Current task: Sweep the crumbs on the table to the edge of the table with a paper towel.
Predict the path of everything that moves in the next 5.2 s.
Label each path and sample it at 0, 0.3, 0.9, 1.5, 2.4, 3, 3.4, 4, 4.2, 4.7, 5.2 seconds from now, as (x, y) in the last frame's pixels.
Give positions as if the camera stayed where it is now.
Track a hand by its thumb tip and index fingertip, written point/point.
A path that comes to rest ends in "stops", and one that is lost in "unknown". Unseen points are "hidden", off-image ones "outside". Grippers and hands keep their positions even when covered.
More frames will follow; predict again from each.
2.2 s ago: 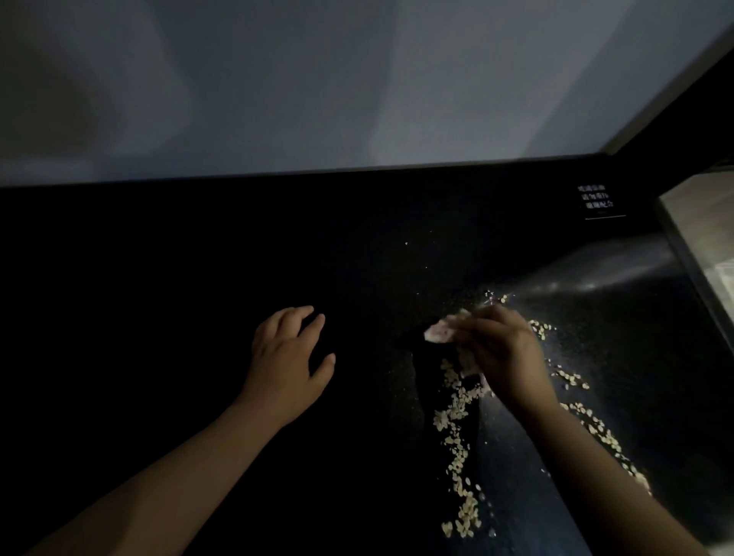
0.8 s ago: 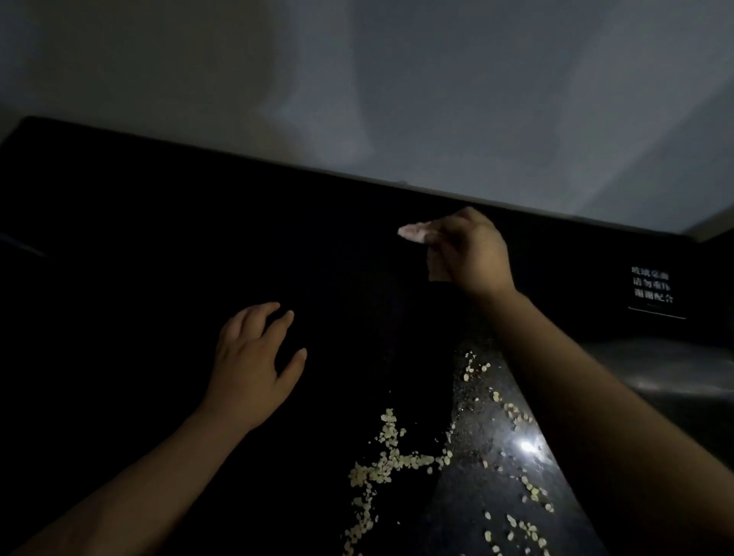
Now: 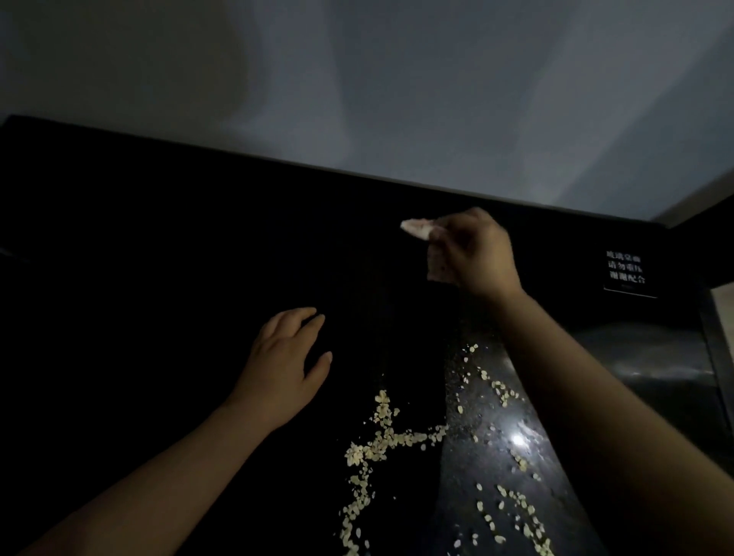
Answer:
small pink patterned paper towel: (432, 243) (427, 277) (430, 330) (431, 340) (389, 262) (425, 285) (467, 301) (423, 342) (383, 303) (304, 432) (353, 474)
pale yellow oat crumbs: (413, 446) (413, 446) (413, 446) (413, 446) (413, 446) (413, 446) (413, 446) (413, 446) (413, 446) (430, 493) (415, 522)
left hand: (331, 346)/(324, 307) (330, 349)/(322, 313) (333, 352)/(322, 314) (333, 357)/(322, 314) (333, 357)/(323, 314) (335, 360)/(323, 316) (338, 360)/(321, 317) (326, 378)/(315, 339) (301, 417)/(289, 374) (232, 496)/(229, 439) outside/(183, 481)
right hand: (433, 229)/(430, 229) (414, 249)/(417, 254) (441, 337)/(421, 287) (431, 365)/(430, 311) (385, 272)/(385, 267) (428, 293)/(427, 292) (472, 306)/(468, 299) (428, 346)/(424, 340) (383, 311)/(381, 302) (309, 446)/(306, 425) (349, 484)/(351, 476)

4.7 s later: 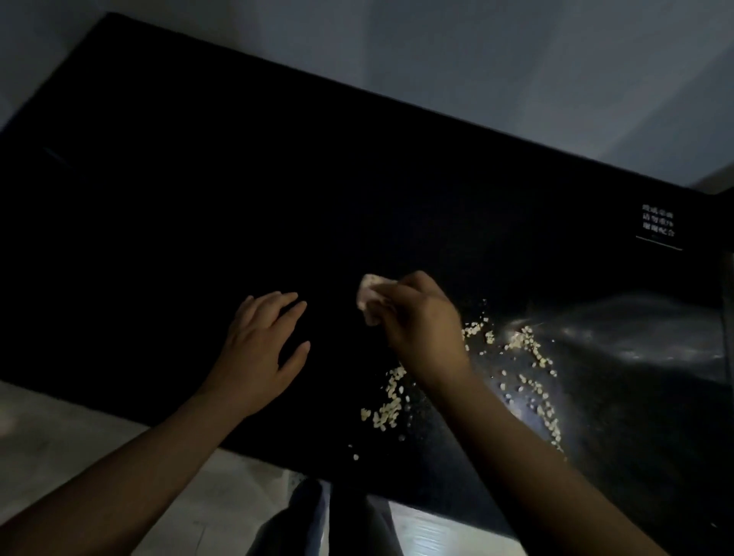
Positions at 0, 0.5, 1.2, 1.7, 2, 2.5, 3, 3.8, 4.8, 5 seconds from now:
small pink patterned paper towel: (373, 296) (410, 332) (423, 344) (348, 401) (410, 386) (345, 446) (301, 462) (336, 394) (463, 284) (479, 361)
pale yellow oat crumbs: (468, 361) (461, 373) (472, 375) (481, 388) (485, 387) (480, 411) (480, 405) (480, 405) (491, 385) (486, 390)
left hand: (308, 339)/(300, 306) (271, 387)/(260, 334) (255, 401)/(246, 349) (254, 401)/(246, 349) (254, 402)/(245, 351) (250, 411)/(242, 358) (250, 409)/(241, 357) (251, 410)/(242, 360) (380, 400)/(354, 355) (386, 402)/(355, 357)
right hand: (377, 305)/(373, 293) (407, 338)/(406, 336) (417, 352)/(423, 340) (343, 420)/(342, 425) (406, 397)/(411, 378) (340, 463)/(343, 449) (294, 480)/(301, 456) (334, 407)/(339, 387) (464, 296)/(463, 290) (486, 366)/(474, 354)

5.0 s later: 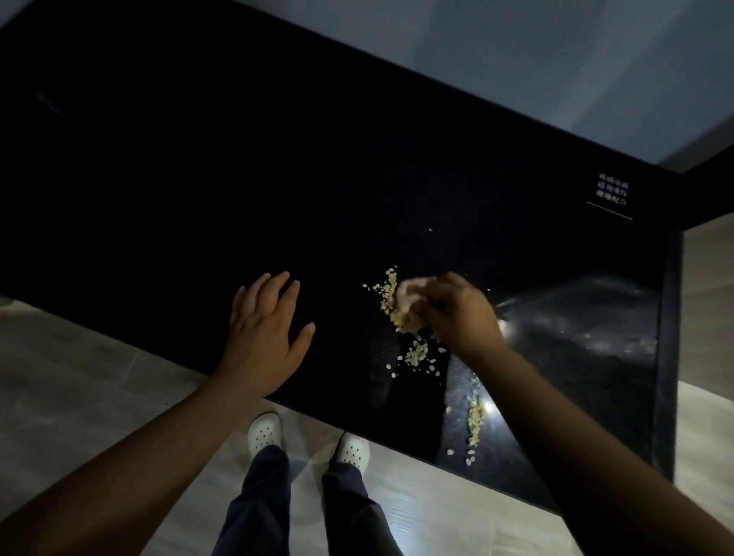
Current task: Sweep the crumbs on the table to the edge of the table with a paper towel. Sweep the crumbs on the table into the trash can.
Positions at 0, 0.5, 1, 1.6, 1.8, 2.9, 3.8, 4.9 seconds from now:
small pink patterned paper towel: (412, 299) (517, 368) outside outside outside (427, 478) outside (549, 457)
light green perforated trash can: (407, 429) (407, 429) (407, 429) (407, 429) (407, 429) (414, 420) outside outside
pale yellow oat crumbs: (416, 328) (430, 336) stops
left hand: (312, 323)/(294, 286) (326, 388)/(316, 358) outside/(246, 523) outside (348, 541)/(346, 517) (388, 419)/(374, 407) outside outside/(335, 539)
right hand: (418, 304)/(408, 292) (526, 379)/(522, 356) outside outside outside (432, 480)/(426, 476) outside (561, 460)/(550, 443)

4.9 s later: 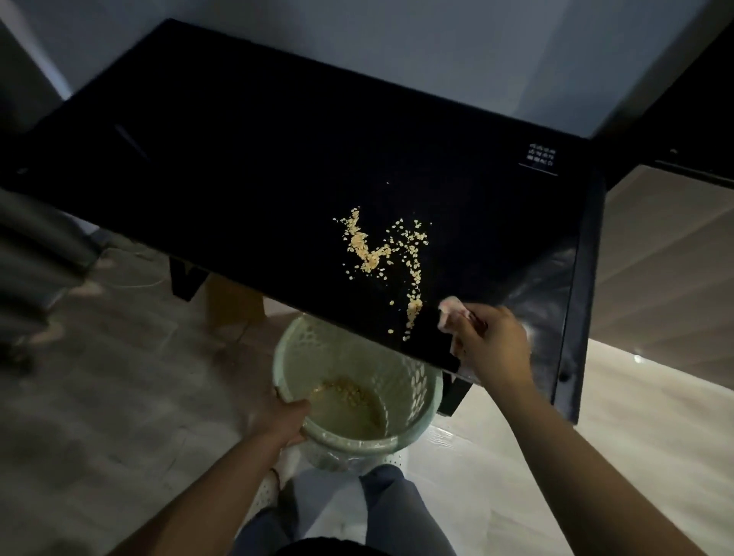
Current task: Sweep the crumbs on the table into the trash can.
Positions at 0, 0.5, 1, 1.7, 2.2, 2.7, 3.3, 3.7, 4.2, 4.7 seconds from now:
small pink patterned paper towel: (453, 315) (399, 321) (451, 274) (349, 331) (453, 280) (439, 213) (333, 324) (409, 246) (397, 206) (308, 314)
light green perforated trash can: (357, 386) (371, 365) (362, 352) (334, 347) (343, 351) (339, 331) (315, 336) (323, 332) (318, 326) (292, 329)
pale yellow oat crumbs: (382, 256) (380, 251) (382, 247) (375, 246) (375, 247) (375, 247) (353, 243) (354, 243) (357, 250) (342, 227)
left hand: (310, 405)/(300, 390) (328, 390)/(316, 381) (315, 384)/(304, 378) (307, 374)/(294, 367) (306, 369)/(295, 363) (301, 358)/(286, 347) (291, 363)/(278, 357) (287, 360)/(278, 353) (287, 354)/(270, 348) (273, 359)/(259, 355)
right hand: (459, 313)/(456, 308) (404, 336)/(398, 318) (457, 278)/(453, 267) (353, 339)/(347, 326) (459, 285)/(457, 276) (440, 215)/(443, 213) (339, 331)/(331, 316) (413, 247)/(410, 248) (398, 209)/(398, 212) (311, 320)/(305, 312)

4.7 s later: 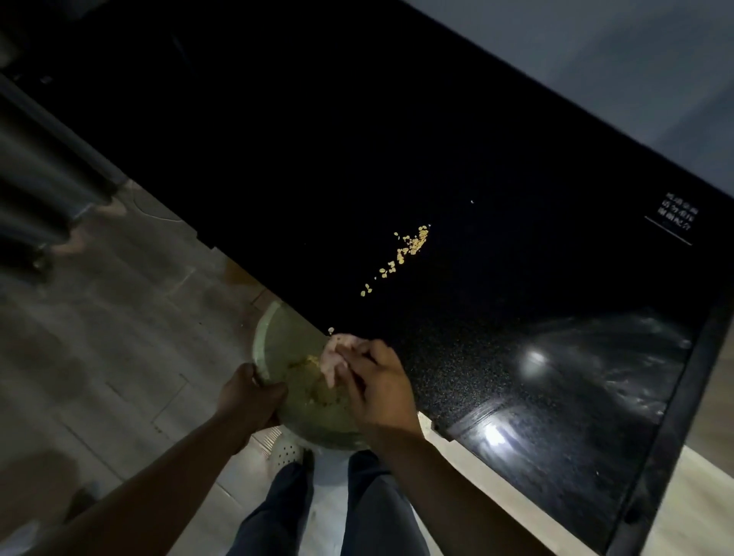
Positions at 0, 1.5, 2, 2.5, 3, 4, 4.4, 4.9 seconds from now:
small pink patterned paper towel: (339, 354) (321, 340) (397, 345) (340, 349) (306, 225) (518, 309) (328, 401) (433, 395)
light green perforated trash can: (318, 378) (306, 377) (306, 391) (283, 386) (287, 359) (347, 412) (323, 408) (327, 426)
pale yellow oat crumbs: (405, 251) (303, 365) (306, 395) (282, 391) (285, 362) (338, 399) (306, 400) (320, 429)
left hand: (286, 387)/(271, 374) (274, 387)/(259, 372) (255, 406)/(246, 386) (234, 407)/(223, 384) (232, 381)/(219, 364) (293, 412)/(281, 392) (266, 421)/(259, 399) (275, 424)/(270, 400)
right hand: (342, 366)/(335, 347) (328, 344)/(319, 328) (390, 361)/(401, 339) (346, 356)/(350, 335) (310, 231)/(310, 231) (518, 316)/(519, 309) (335, 407)/(332, 384) (425, 408)/(433, 394)

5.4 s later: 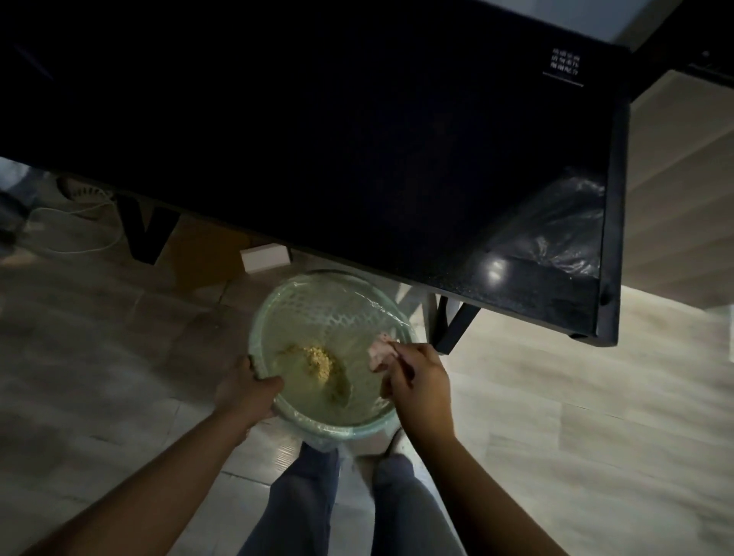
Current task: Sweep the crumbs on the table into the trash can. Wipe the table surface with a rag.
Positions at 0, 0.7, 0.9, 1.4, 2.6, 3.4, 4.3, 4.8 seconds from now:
small pink patterned paper towel: (383, 353) (477, 424) (473, 419) (452, 389) (513, 459) outside outside outside
light green perforated trash can: (331, 355) (388, 398) (394, 387) (404, 333) (441, 324) (441, 324) hidden hidden
pale yellow oat crumbs: (319, 363) (382, 404) (389, 393) (406, 342) (457, 352) hidden hidden hidden
left hand: (289, 380)/(272, 361) (353, 426)/(335, 414) (363, 410)/(344, 396) (377, 355)/(371, 343) (432, 402)/(438, 402) outside outside outside
right hand: (392, 357)/(383, 339) (483, 427)/(472, 433) (480, 419)/(468, 422) (459, 393)/(455, 386) (522, 467)/(512, 461) outside outside outside

